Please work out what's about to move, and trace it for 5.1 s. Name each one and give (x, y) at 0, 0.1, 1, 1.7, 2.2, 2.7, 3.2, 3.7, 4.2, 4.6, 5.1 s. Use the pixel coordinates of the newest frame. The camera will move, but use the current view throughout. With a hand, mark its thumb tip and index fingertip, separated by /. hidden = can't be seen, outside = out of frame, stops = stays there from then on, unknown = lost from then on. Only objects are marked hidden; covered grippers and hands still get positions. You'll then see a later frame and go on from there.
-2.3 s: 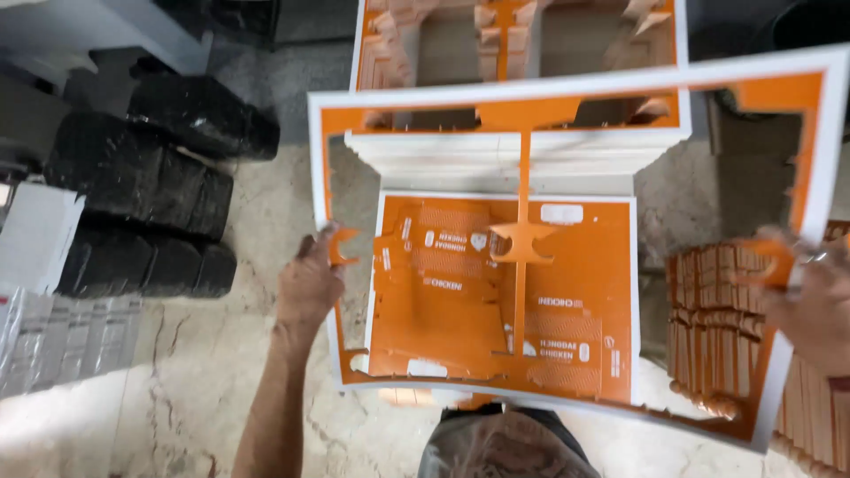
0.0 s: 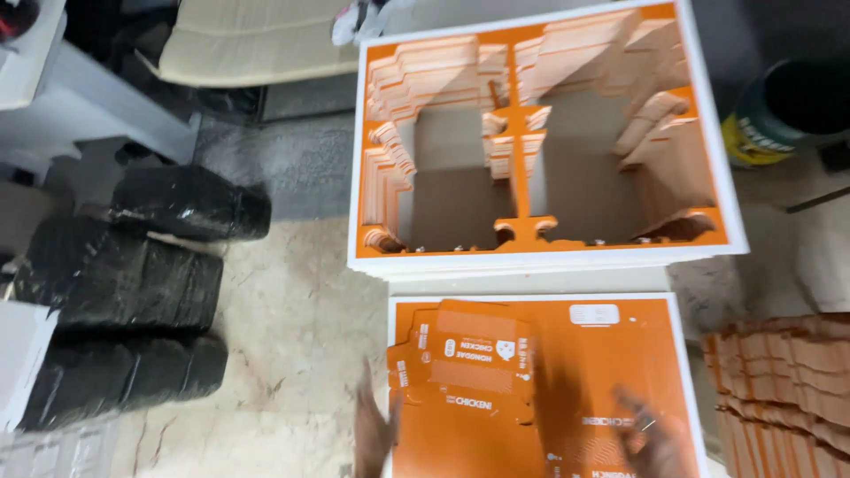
bunch of orange box blanks: (462, 398) (462, 398) (451, 416) (451, 427) (440, 377) (495, 421) outside outside outside outside outside
left hand: (398, 391)/(362, 360) (428, 420)/(395, 388) outside (379, 441)/(372, 405) (396, 454)/(383, 420) unknown
right hand: (637, 412)/(647, 385) (591, 443)/(599, 414) (521, 461)/(535, 445) outside/(551, 443) (531, 450)/(551, 411) outside/(630, 466) outside outside outside outside outside

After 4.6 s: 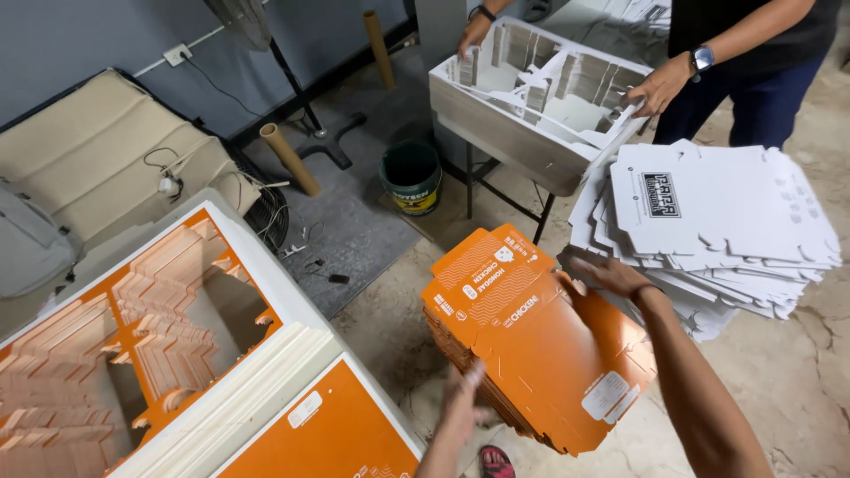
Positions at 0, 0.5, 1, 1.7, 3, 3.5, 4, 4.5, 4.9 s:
bunch of white-bordered orange die-cut sheets: (332, 438) (332, 438) (332, 438) (332, 438) (332, 438) outside outside outside outside
left hand: (485, 358)/(451, 363) (515, 420)/(487, 398) outside outside unknown
right hand: (572, 262)/(586, 276) (586, 297)/(614, 316) (456, 452)/(464, 433) outside/(459, 477) outside/(445, 474) outside outside outside outside

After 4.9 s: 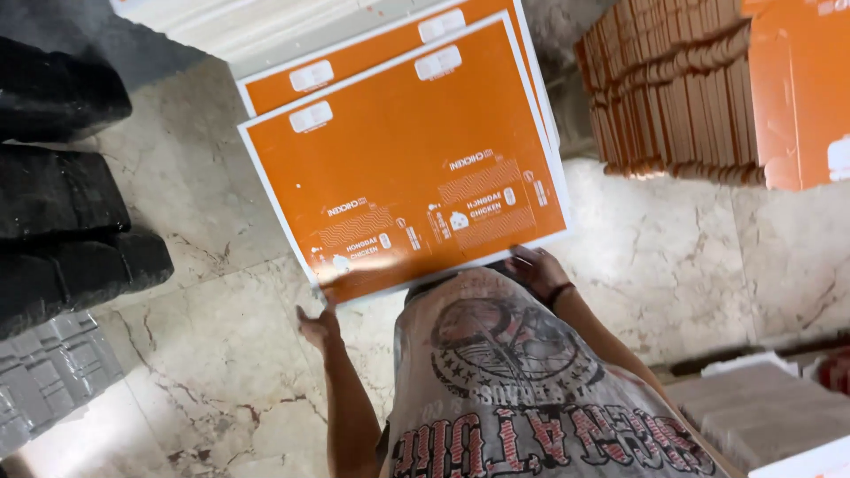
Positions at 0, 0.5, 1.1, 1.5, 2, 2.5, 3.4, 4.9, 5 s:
bunch of white-bordered orange die-cut sheets: (405, 162) (398, 161) (401, 160) (399, 155) (395, 163) (396, 169) (402, 168) (422, 158) (424, 161)
left hand: (332, 291)/(297, 296) (479, 234)/(494, 177) (497, 220)/(511, 170) (504, 195)/(526, 159) (516, 165)/(515, 96) (515, 134)/(486, 85) (509, 137)/(485, 87) (378, 263)/(389, 202) (382, 265)/(390, 203)
right hand: (517, 246)/(520, 248) (495, 237)/(508, 247) (518, 223)/(521, 230) (512, 213)/(518, 212) (526, 170)/(532, 187) (536, 127)/(524, 157) (529, 137)/(527, 163) (396, 266)/(408, 277) (392, 266)/(407, 275)

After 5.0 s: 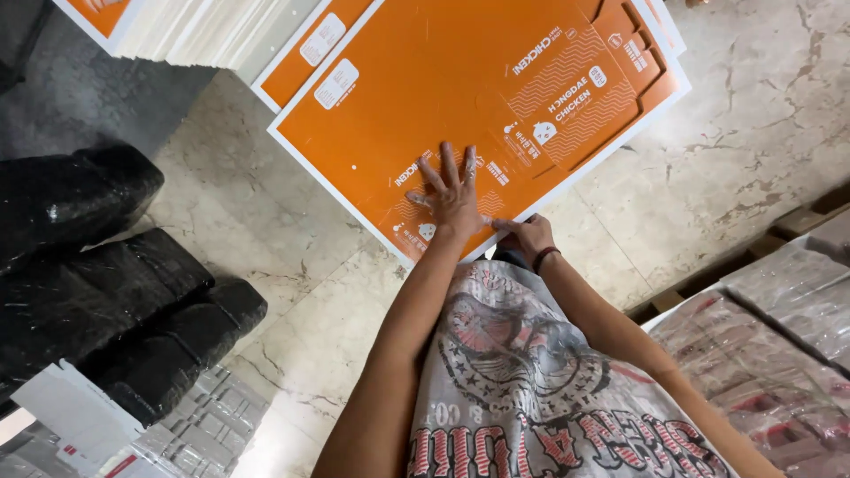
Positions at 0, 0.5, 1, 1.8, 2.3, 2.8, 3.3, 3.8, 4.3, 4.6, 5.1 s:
bunch of white-bordered orange die-cut sheets: (471, 90) (470, 98) (474, 74) (483, 110) (472, 124) (474, 108) (469, 83) (460, 89) (450, 100) (447, 96) (456, 105)
left hand: (484, 220)/(469, 150) (486, 206)/(464, 143) (486, 168)/(460, 98) (453, 232)/(417, 162) (446, 226)/(414, 166) (384, 247)/(398, 244) (392, 245)/(413, 251) (367, 216)/(395, 233) (357, 210)/(385, 219) (354, 203)/(379, 204) (316, 217)/(347, 233)
right hand: (495, 217)/(511, 221) (511, 205)/(515, 223) (503, 185)/(499, 209) (450, 244)/(457, 253) (427, 262)/(432, 285) (447, 276)/(458, 289) (397, 231)/(423, 233) (366, 207)/(405, 221) (355, 208)/(392, 217) (363, 211)/(392, 215) (388, 210)/(400, 212)

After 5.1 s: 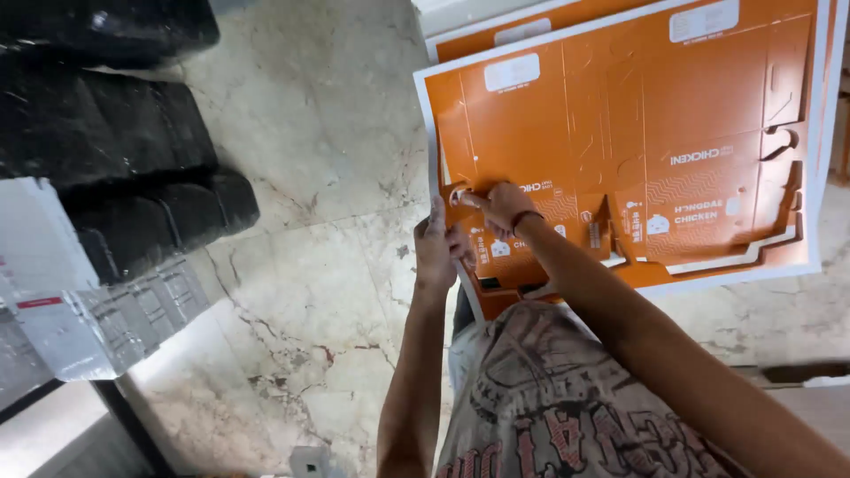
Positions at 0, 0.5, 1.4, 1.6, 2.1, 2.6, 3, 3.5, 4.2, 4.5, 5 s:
bunch of white-bordered orange die-cut sheets: (618, 159) (614, 153) (613, 151) (618, 136) (626, 122) (635, 133) (623, 132) (621, 138) (623, 140) (631, 130) (616, 141)
left hand: (445, 196)/(466, 226) (478, 236)/(475, 235) (575, 175)/(542, 133) (591, 161)/(553, 110) (576, 162)/(554, 98) (584, 162)/(553, 102) (622, 161)/(597, 180) (603, 161)/(595, 188) (624, 156)/(641, 185) (622, 170)/(622, 180) (629, 214)/(615, 208)
right hand: (474, 206)/(482, 212) (588, 192)/(608, 206) (611, 177)/(610, 211) (618, 171)/(609, 199) (628, 157)/(618, 188) (645, 163)/(630, 201) (627, 191)/(619, 203) (632, 165)/(655, 186) (642, 179)/(645, 174) (639, 171)/(657, 180) (695, 204)/(689, 241)

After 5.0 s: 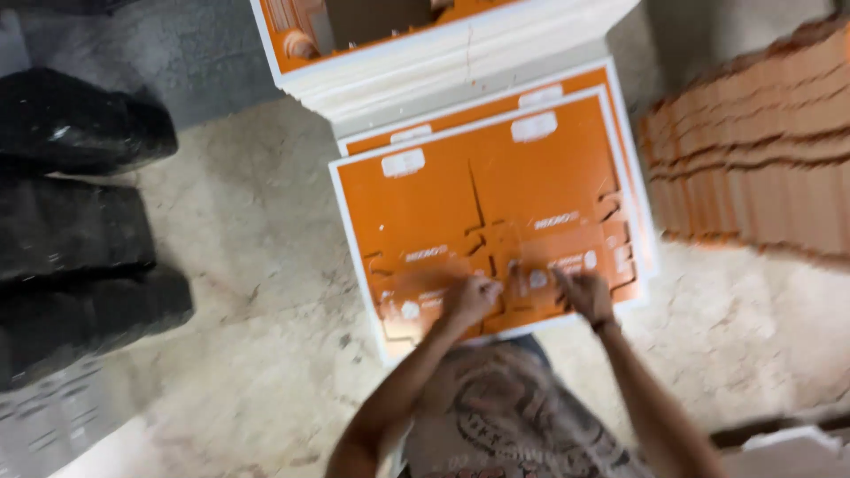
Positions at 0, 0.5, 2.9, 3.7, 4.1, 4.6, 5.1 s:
bunch of white-bordered orange die-cut sheets: (485, 223) (482, 229) (567, 281) (480, 234) (478, 202) (483, 189) (470, 200)
left hand: (502, 280)/(496, 277) (496, 147)/(476, 123) (504, 376)/(502, 365) (381, 345)/(364, 335) (377, 315)/(362, 311) (414, 279)/(395, 280) (608, 236)/(579, 186)
right hand: (551, 270)/(557, 301) (537, 300)/(526, 302) (609, 252)/(686, 251) (624, 275)/(633, 285) (632, 236)/(633, 237) (623, 247)/(627, 232) (619, 245)/(627, 249)

